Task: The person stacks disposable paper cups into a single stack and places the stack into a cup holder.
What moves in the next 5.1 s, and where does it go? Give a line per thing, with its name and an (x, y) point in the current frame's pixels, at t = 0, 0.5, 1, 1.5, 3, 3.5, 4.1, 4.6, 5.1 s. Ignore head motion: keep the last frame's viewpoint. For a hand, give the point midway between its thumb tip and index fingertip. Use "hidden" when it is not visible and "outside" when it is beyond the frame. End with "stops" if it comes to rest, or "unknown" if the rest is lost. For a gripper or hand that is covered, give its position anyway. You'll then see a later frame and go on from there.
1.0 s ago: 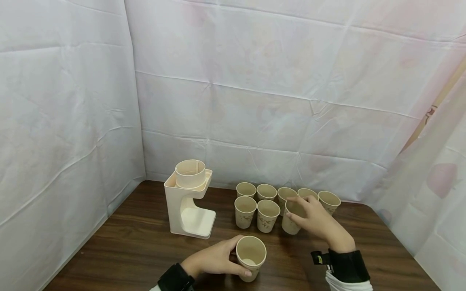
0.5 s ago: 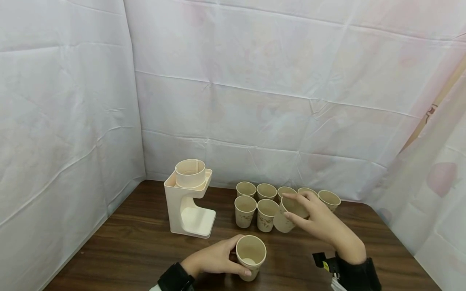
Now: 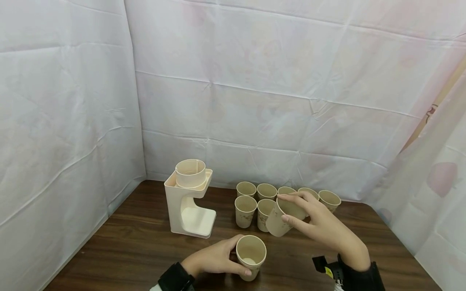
beige paper cup: (283, 216) (274, 220) (264, 229) (256, 236) (252, 252) stops
right hand: (282, 210) (272, 218) (260, 227) (250, 235) (243, 253) (243, 256) (242, 257) (246, 246) (254, 227)

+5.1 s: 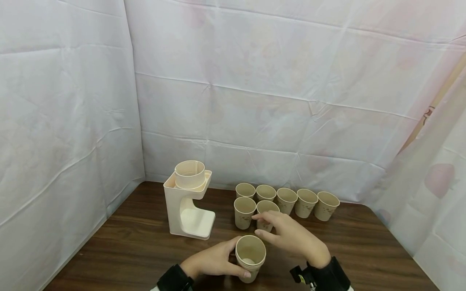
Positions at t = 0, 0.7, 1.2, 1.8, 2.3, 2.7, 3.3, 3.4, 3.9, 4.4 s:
right hand: (253, 228) (260, 213) (259, 210) (258, 210) (258, 211) (260, 213) (262, 211) (263, 211) (265, 208) (269, 209)

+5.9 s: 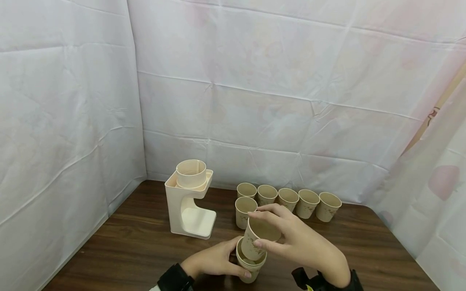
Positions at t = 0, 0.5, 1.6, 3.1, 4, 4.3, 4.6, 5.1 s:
beige paper cup: (259, 237) (256, 240) (251, 251) stops
right hand: (253, 232) (247, 237) (240, 254) (240, 252) (249, 225) (250, 221) (250, 219) (246, 218)

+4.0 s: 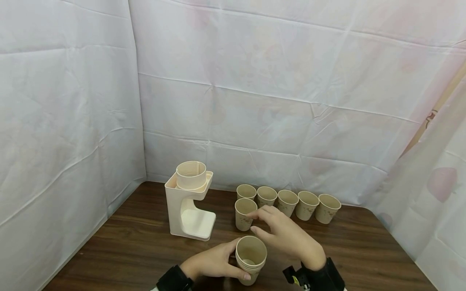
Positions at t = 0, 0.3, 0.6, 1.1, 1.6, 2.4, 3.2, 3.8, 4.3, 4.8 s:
beige paper cup: (245, 214) (245, 214) (245, 214) (245, 214) (245, 214) (244, 214) (245, 216) (245, 217) (249, 218) (262, 216)
right hand: (249, 227) (250, 222) (250, 220) (246, 219) (244, 212) (237, 208) (237, 211) (237, 212) (241, 213) (253, 210)

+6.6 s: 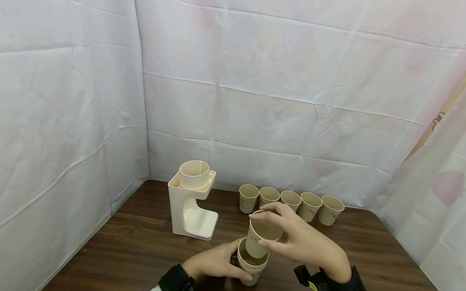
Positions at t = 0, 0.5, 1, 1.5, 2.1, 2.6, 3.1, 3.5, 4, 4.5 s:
beige paper cup: (262, 234) (258, 240) (256, 246) (253, 251) stops
right hand: (256, 234) (251, 239) (246, 249) (244, 257) (244, 258) (245, 256) (259, 243) (281, 227) (298, 211) (319, 199)

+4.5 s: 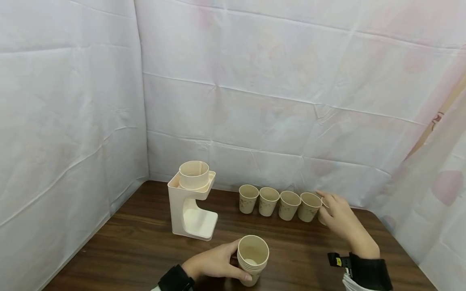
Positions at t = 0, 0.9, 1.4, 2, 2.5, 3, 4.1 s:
beige paper cup: (330, 210) (329, 210) (328, 210) (328, 211) (330, 213) (333, 215) (329, 221)
right hand: (319, 199) (330, 206) (327, 205) (323, 206) (326, 206) (328, 206) (322, 214)

